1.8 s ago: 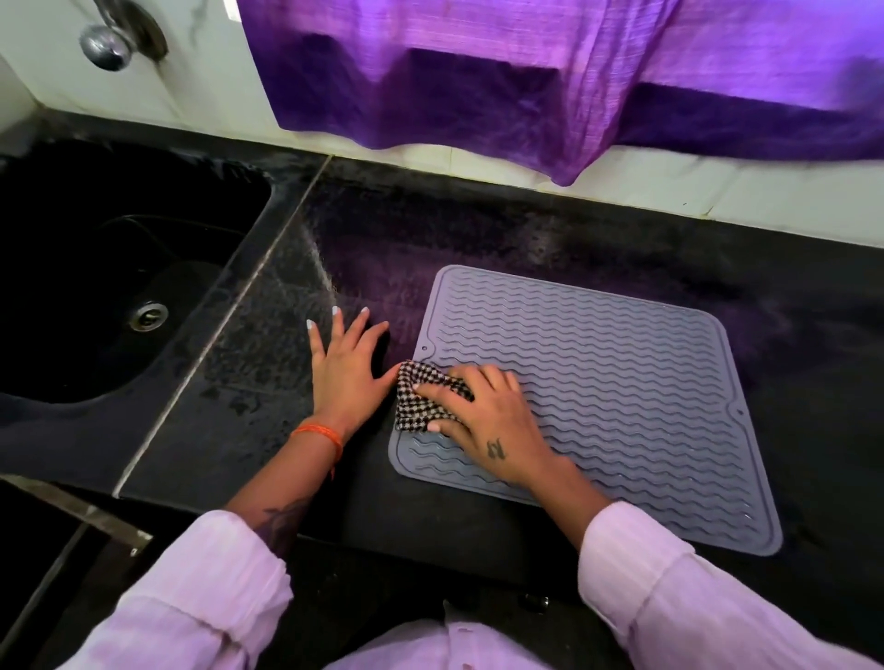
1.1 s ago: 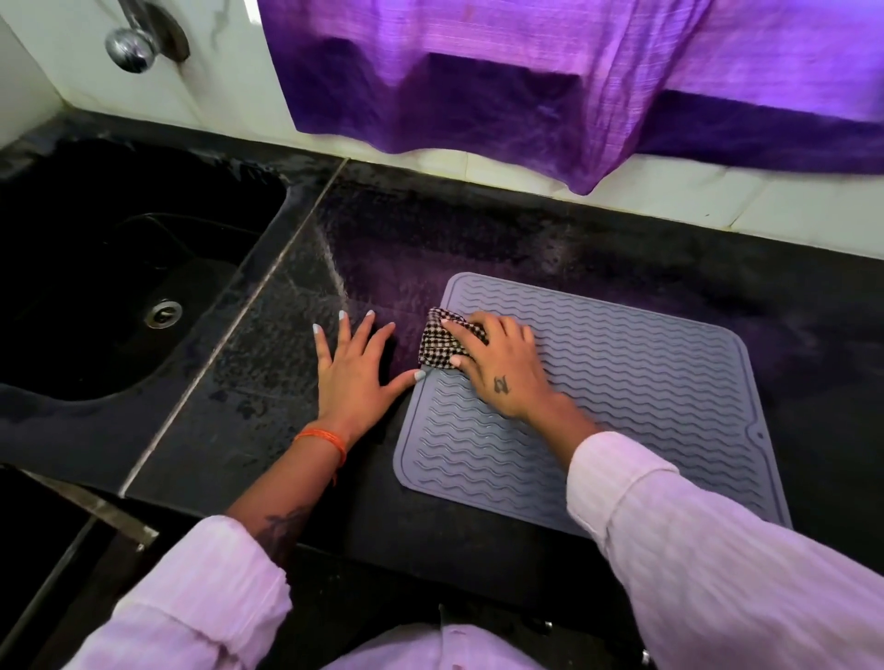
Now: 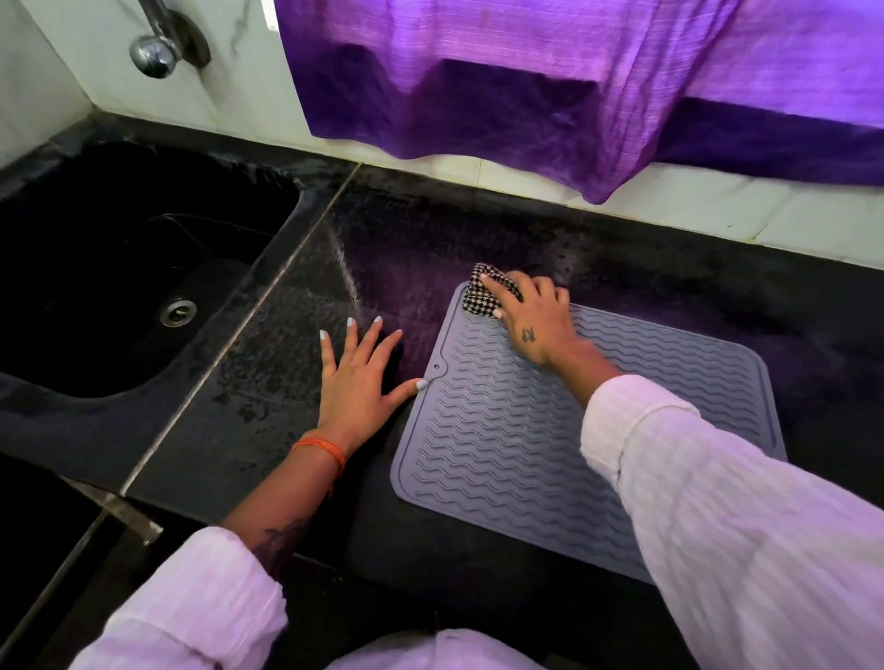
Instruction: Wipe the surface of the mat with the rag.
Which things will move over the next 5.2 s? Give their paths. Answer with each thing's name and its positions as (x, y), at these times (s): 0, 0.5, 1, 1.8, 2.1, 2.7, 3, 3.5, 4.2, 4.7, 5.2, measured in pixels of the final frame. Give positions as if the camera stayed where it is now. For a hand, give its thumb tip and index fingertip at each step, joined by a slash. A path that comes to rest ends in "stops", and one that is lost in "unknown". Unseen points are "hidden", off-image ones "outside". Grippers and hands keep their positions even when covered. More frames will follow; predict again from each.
black-and-white checkered rag: (488, 290) (521, 294) (545, 309) (529, 346) (522, 358) (514, 382) (513, 408) (515, 427) (516, 482) (562, 525) (585, 493)
left hand: (423, 377)/(398, 324) (422, 376)/(397, 324) (424, 376)/(412, 323) (429, 377)/(449, 343) (425, 377)/(448, 343) (427, 381)/(447, 346) (427, 379)/(447, 346) (420, 381)/(446, 346) (417, 385)/(445, 350) (488, 375)/(486, 338) (509, 387)/(505, 350)
right hand: (500, 304)/(487, 269) (534, 307)/(518, 278) (564, 325)/(552, 292) (539, 364)/(529, 330) (532, 373)/(520, 340) (523, 405)/(512, 370) (523, 443)/(512, 404) (525, 453)/(513, 409) (529, 511)/(510, 465) (586, 560)/(571, 502) (616, 517)/(586, 471)

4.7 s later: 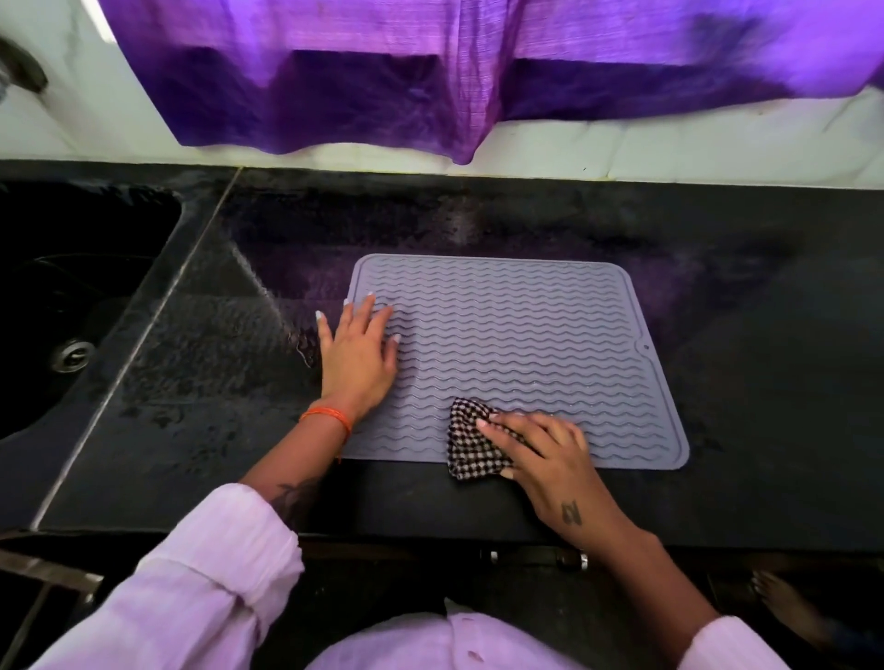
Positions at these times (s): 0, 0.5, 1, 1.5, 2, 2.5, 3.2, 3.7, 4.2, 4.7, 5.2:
black-and-white checkered rag: (478, 439) (493, 408) (490, 341) (489, 327) (489, 288) (495, 268) (531, 272) (531, 293) (525, 318) (533, 368) (534, 389)
left hand: (394, 331)/(387, 299) (417, 340)/(409, 309) (417, 341)/(410, 309) (418, 338)/(405, 300) stops
right hand: (503, 462)/(481, 418) (521, 421)/(490, 389) (503, 359)/(486, 328) (503, 339)/(483, 314) (506, 292)/(483, 273) (513, 285)/(489, 257) (549, 283)/(531, 258) (549, 313)/(530, 285) (543, 334)/(521, 311) (552, 390)/(534, 358) (554, 413)/(531, 382)

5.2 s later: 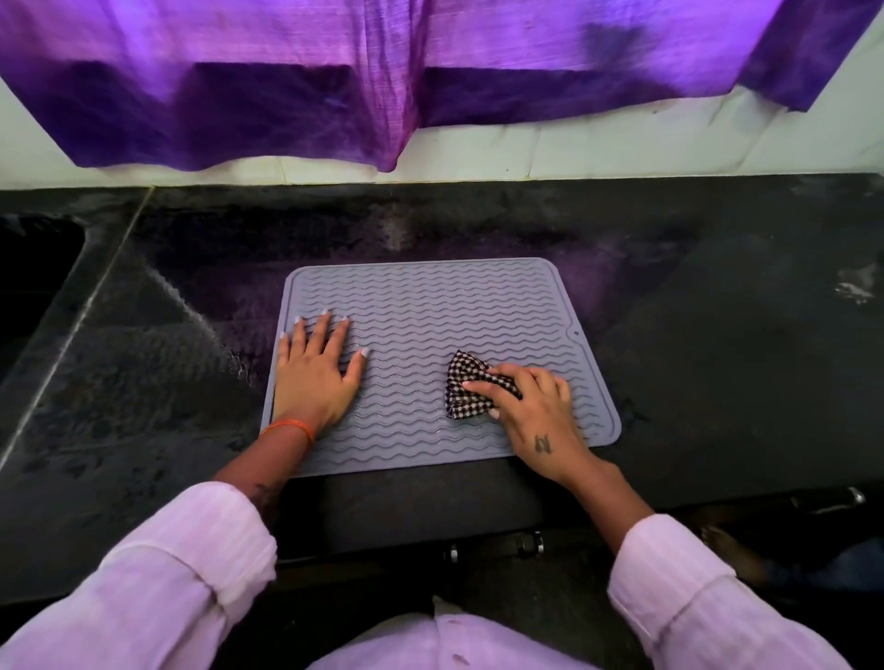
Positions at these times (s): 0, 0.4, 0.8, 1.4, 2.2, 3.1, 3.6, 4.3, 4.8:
black-and-white checkered rag: (475, 385) (482, 409) (501, 420) (526, 394) (516, 327) (506, 275) (519, 264) (540, 282) (547, 302)
right hand: (496, 406)/(471, 379) (505, 424)/(477, 401) (530, 437)/(501, 412) (559, 409)/(526, 385) (547, 339)/(516, 315) (522, 294)/(508, 265) (531, 274)/(527, 251) (537, 303)/(553, 275) (543, 324)/(556, 296)

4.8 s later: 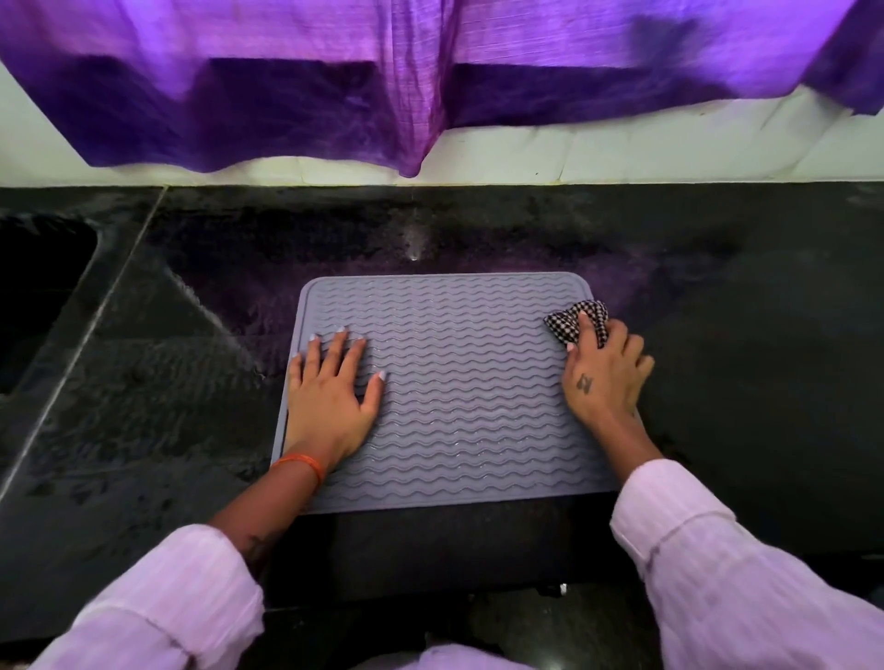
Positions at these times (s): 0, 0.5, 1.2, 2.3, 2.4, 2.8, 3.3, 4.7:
black-and-white checkered rag: (579, 323) (589, 360) (569, 401) (570, 285) (568, 284) (450, 279) (292, 294) (317, 347)
left hand: (381, 370)/(359, 334) (380, 371)/(359, 334) (379, 370)/(360, 333) (301, 369)/(272, 333) (303, 371)/(279, 338) (302, 371)/(287, 344) (299, 376)/(291, 361) (273, 344)/(286, 350)
right hand: (574, 347)/(589, 316) (585, 384)/(598, 353) (560, 433)/(579, 397) (554, 303)/(574, 278) (550, 301)/(572, 276) (430, 300)/(450, 265) (270, 327)/(287, 291) (283, 398)/(298, 347)

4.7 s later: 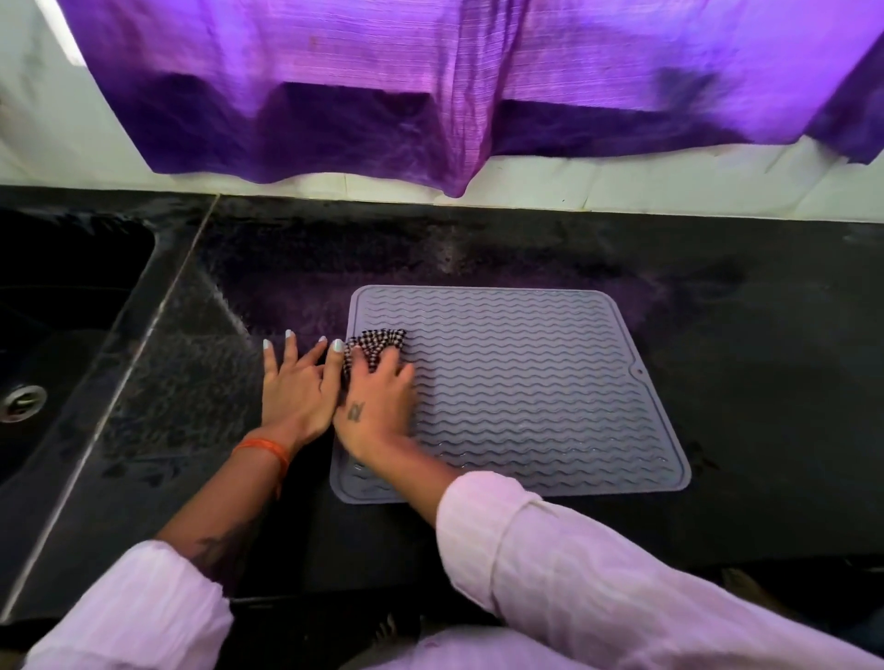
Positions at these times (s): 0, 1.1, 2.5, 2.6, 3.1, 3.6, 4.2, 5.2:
black-and-white checkered rag: (374, 348) (604, 413) (426, 350) (409, 321) (380, 298) (375, 295) (381, 332) (389, 382)
left hand: (339, 343)/(338, 352) (357, 367)/(344, 352) (346, 374)/(343, 348) (347, 374)/(343, 348) (347, 375)/(343, 348) (345, 378)/(310, 324) (344, 377)/(312, 333) (343, 377)/(313, 338)
right hand: (342, 394)/(356, 347) (581, 441)/(598, 406) (424, 352)/(416, 338) (405, 318)/(400, 296) (387, 320)/(370, 299) (387, 299)/(362, 291) (395, 352)/(366, 333) (417, 416)/(371, 382)

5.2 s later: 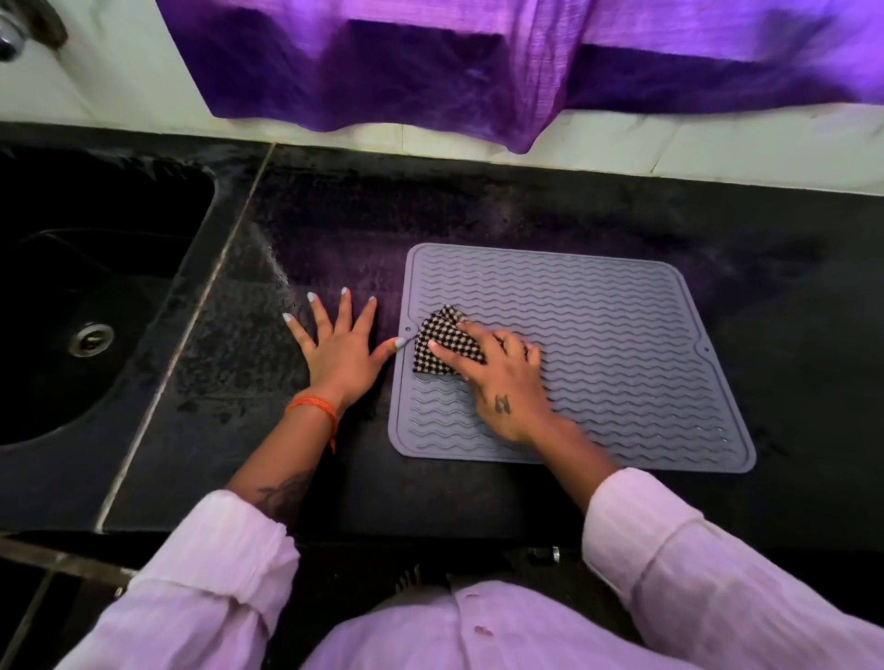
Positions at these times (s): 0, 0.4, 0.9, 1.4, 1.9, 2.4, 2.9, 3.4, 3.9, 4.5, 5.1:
black-and-white checkered rag: (446, 341) (434, 350) (422, 384) (427, 411) (463, 433) (558, 403) (505, 416) (511, 362) (523, 394) (582, 366) (513, 415)
left hand: (400, 333)/(370, 293) (400, 335)/(370, 294) (398, 335)/(369, 297) (399, 336)/(367, 295) (401, 338)/(370, 299) (401, 336)/(372, 301) (403, 335)/(376, 293) (404, 329)/(398, 280) (406, 330)/(402, 284) (406, 329)/(409, 286) (457, 318)/(458, 284)
right hand: (472, 377)/(430, 340) (464, 382)/(416, 345) (464, 420)/(407, 389) (470, 444)/(411, 417) (507, 457)/(449, 441) (559, 418)/(545, 375) (512, 425)/(505, 382) (516, 364)/(506, 335) (519, 419)/(517, 380) (580, 362)/(572, 327) (537, 399)/(494, 377)

